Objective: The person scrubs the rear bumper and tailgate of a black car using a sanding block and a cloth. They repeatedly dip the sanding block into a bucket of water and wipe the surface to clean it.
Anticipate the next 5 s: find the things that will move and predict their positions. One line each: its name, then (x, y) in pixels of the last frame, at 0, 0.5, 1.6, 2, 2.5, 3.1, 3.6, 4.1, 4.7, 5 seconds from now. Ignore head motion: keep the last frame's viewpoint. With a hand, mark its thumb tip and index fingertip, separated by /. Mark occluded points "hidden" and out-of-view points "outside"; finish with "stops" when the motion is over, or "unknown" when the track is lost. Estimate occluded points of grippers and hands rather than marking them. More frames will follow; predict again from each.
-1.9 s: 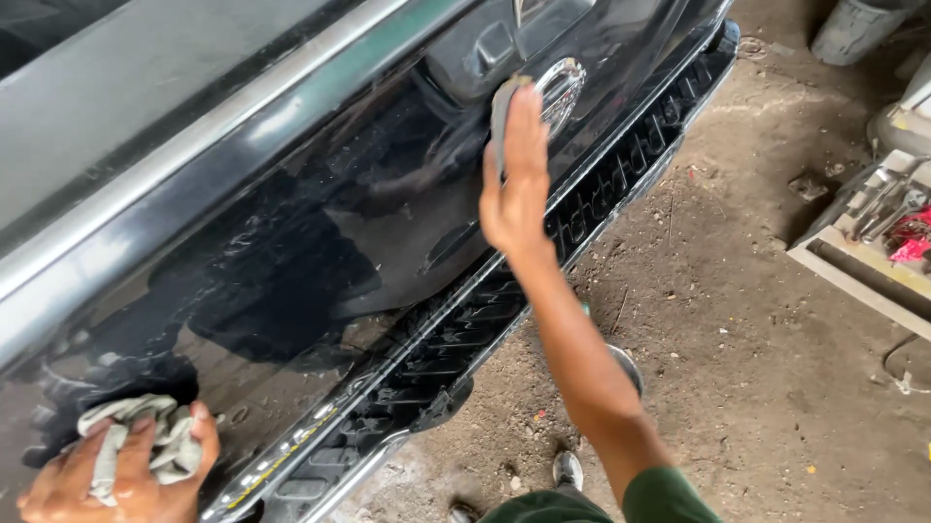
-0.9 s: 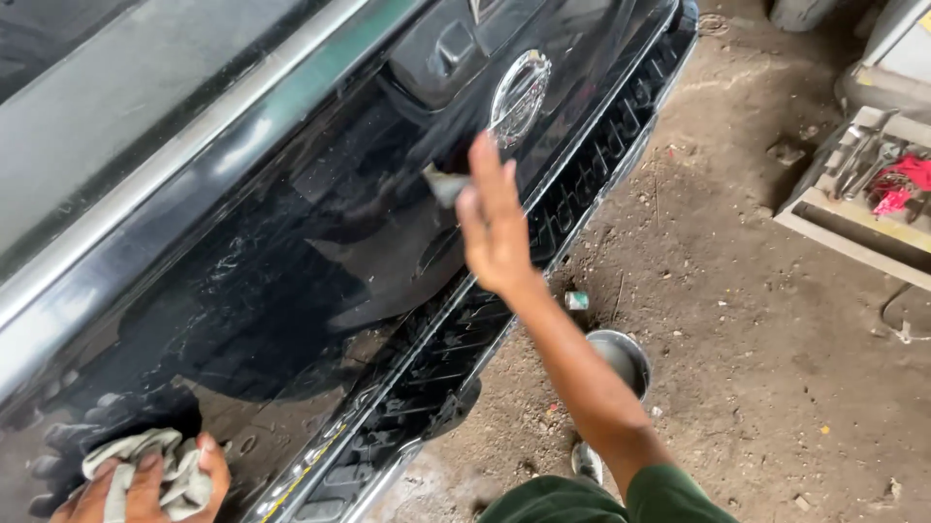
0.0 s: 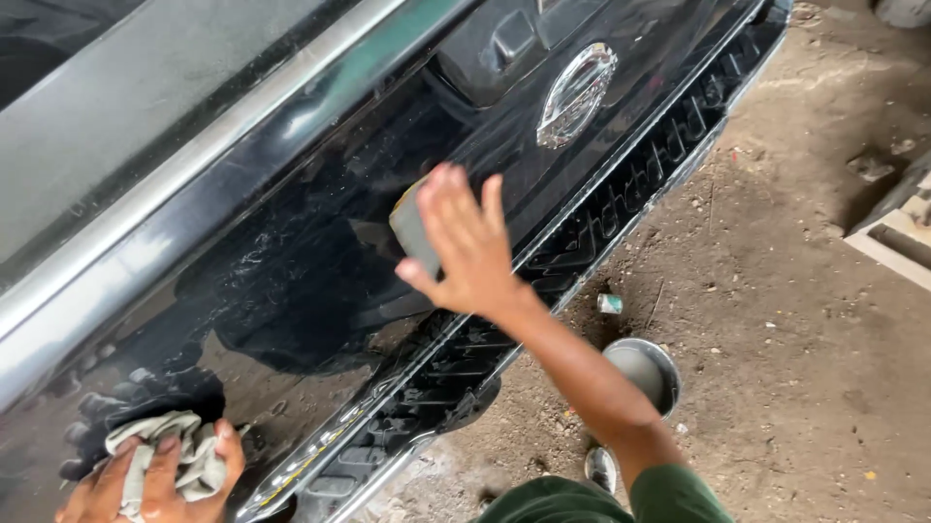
gray sanding block with yellow edge: (417, 225) (457, 168) (475, 179) (489, 176) (443, 252) (421, 254) (472, 151) (450, 160) (435, 171) (421, 157)
left hand: (212, 441)/(159, 440) (210, 449)/(158, 443) (204, 451)/(171, 447) (216, 444)/(161, 445) (210, 447)/(160, 439) (223, 431)/(172, 437) (231, 426)/(184, 444) (231, 422)/(185, 441) (221, 431)/(177, 452) (218, 432)/(172, 452)
right hand: (414, 239)/(453, 160) (420, 222)/(473, 144) (447, 219)/(486, 158) (444, 227)/(495, 164) (431, 274)/(468, 210) (418, 262)/(464, 194) (433, 209)/(466, 141) (429, 193)/(439, 133) (432, 198)/(426, 144) (436, 194)/(422, 134)

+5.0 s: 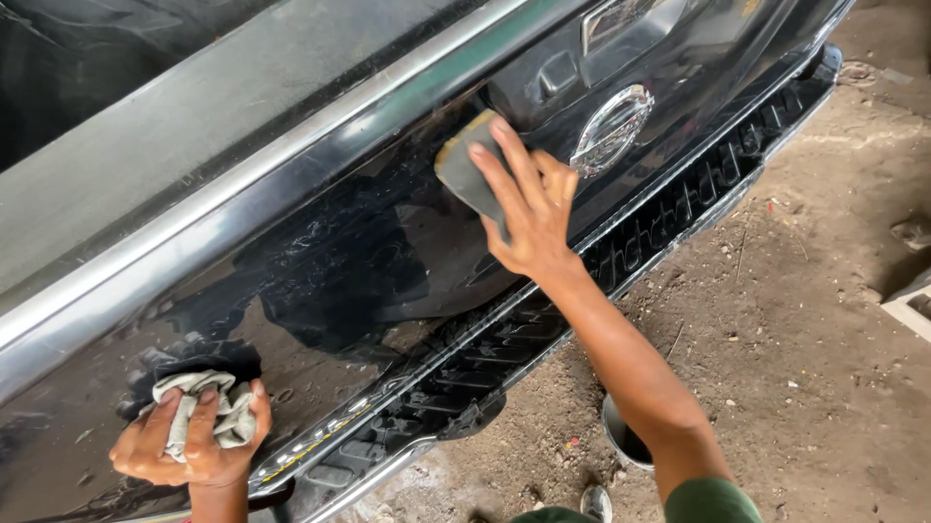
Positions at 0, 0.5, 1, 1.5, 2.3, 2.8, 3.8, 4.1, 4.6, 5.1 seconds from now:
gray sanding block with yellow edge: (473, 167) (459, 162) (417, 147) (404, 149) (314, 268) (427, 179) (452, 169) (407, 225) (471, 180) (366, 306)
right hand: (481, 203)/(478, 146) (468, 189)/(475, 131) (430, 199)/(407, 144) (413, 202)/(387, 148) (348, 286)/(316, 226) (376, 234)/(392, 173) (397, 235)/(436, 172) (378, 274)/(409, 200) (400, 249)/(456, 184) (370, 301)/(409, 237)

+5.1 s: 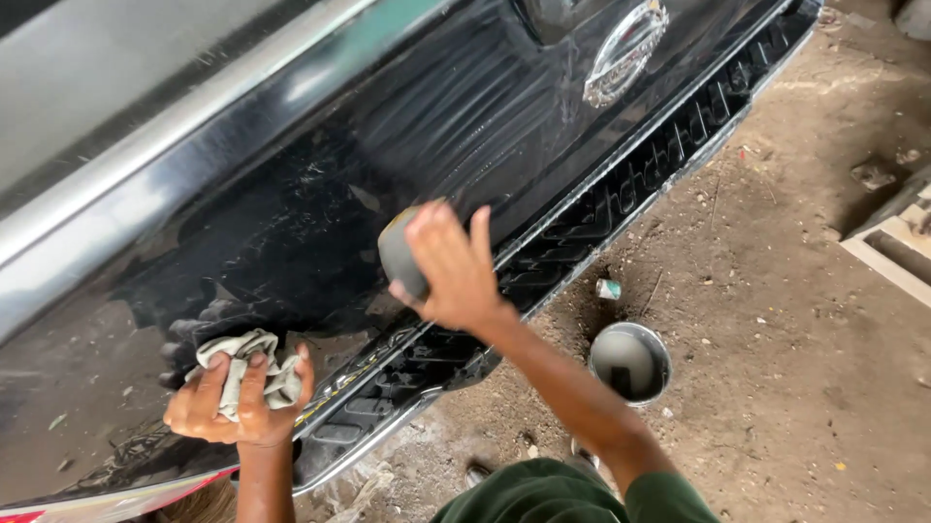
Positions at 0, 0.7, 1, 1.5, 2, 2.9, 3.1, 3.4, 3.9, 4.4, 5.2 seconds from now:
gray sanding block with yellow edge: (404, 253) (424, 266) (482, 175) (463, 221) (571, 112) (412, 204) (512, 69) (527, 67) (486, 142) (485, 151) (407, 185)
crumpled light gray cloth: (246, 370) (257, 368) (295, 277) (481, 41) (371, 179) (297, 265) (299, 265) (296, 268) (295, 271) (293, 269) (298, 279)
left hand: (298, 352)/(262, 359) (305, 353)/(271, 363) (351, 266)/(327, 265) (552, 85)/(538, 88) (430, 186)/(417, 192) (351, 243)/(324, 247) (350, 244)/(324, 246) (351, 250)/(326, 252) (351, 245)/(325, 246) (351, 244)/(325, 246) (357, 254)/(326, 251)
right hand: (408, 247)/(446, 180) (415, 271)/(456, 211) (446, 220)/(491, 166) (461, 233)/(492, 183) (505, 167)/(559, 122) (409, 220)/(441, 141) (450, 152)/(511, 87) (456, 146)/(520, 75) (464, 182)/(515, 106) (474, 170)/(535, 99) (394, 204)/(432, 124)

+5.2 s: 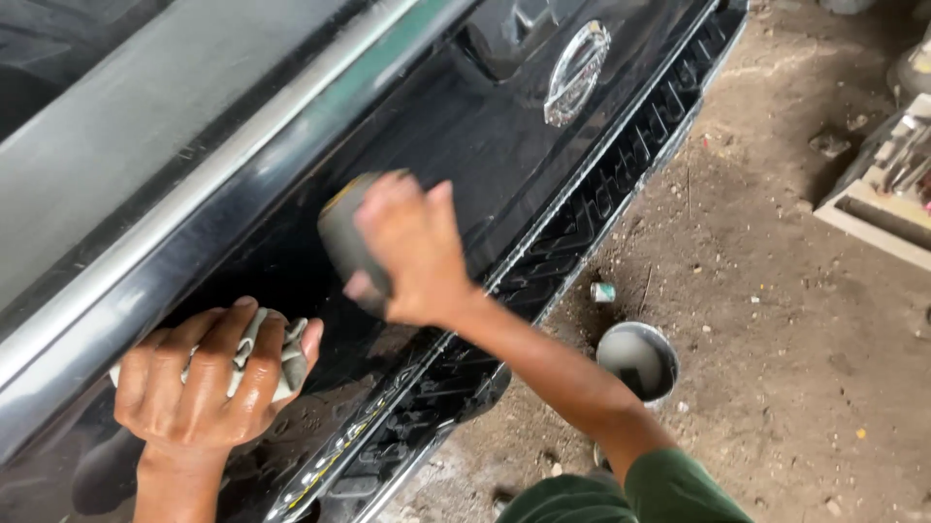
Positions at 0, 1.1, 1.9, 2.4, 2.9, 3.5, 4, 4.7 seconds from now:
gray sanding block with yellow edge: (356, 237) (419, 287) (556, 163) (534, 185) (549, 170) (591, 178) (488, 303) (503, 280)
crumpled light gray cloth: (250, 356) (258, 352) (270, 346) (255, 360) (292, 364) (339, 370) (335, 378) (325, 380)
left hand: (310, 319)/(276, 322) (311, 314)/(278, 315) (303, 326)/(271, 319) (284, 337)/(247, 340) unknown
right hand: (347, 257)/(372, 174) (417, 297)/(456, 232) (531, 187)/(577, 150) (531, 184)/(571, 144) (537, 189)/(565, 146) (570, 197)/(593, 166) (470, 335)/(472, 295) (498, 294)/(528, 253)

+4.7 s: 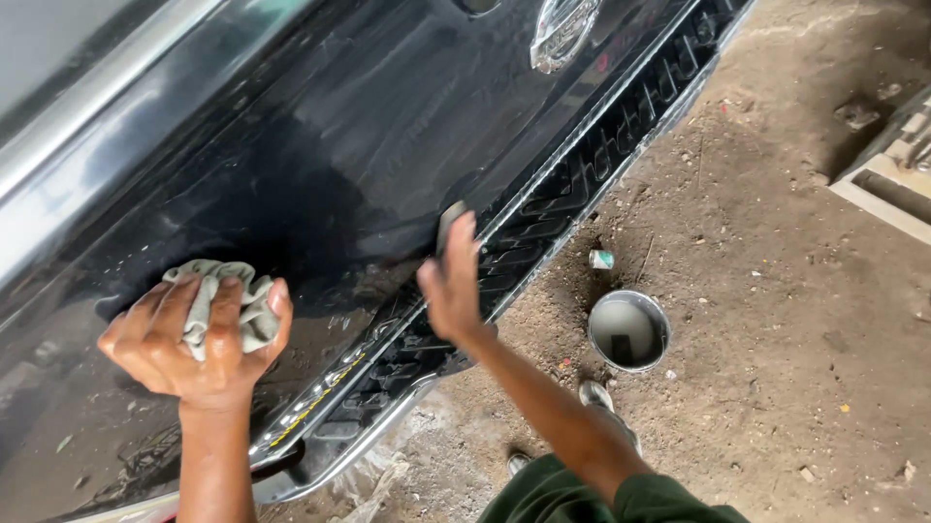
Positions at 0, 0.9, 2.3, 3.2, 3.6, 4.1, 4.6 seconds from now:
gray sanding block with yellow edge: (451, 232) (590, 106) (602, 329) (710, 328) (687, 352) (712, 411) (740, 413)
crumpled light gray cloth: (223, 307) (469, 142) (742, 396) (745, 343) (731, 330) (596, 315) (611, 318)
left hand: (272, 286)/(235, 288) (490, 130)/(483, 124) (707, 381)/(700, 385) (725, 381)/(701, 346) (702, 364)/(692, 342) (717, 403)/(706, 406) (746, 405)/(740, 422)
right hand: (443, 246)/(481, 207) (568, 127)/(605, 91) (615, 325)/(592, 319) (730, 317)/(664, 304) (717, 340)/(688, 339) (608, 324)/(584, 313) (619, 315)/(597, 315)

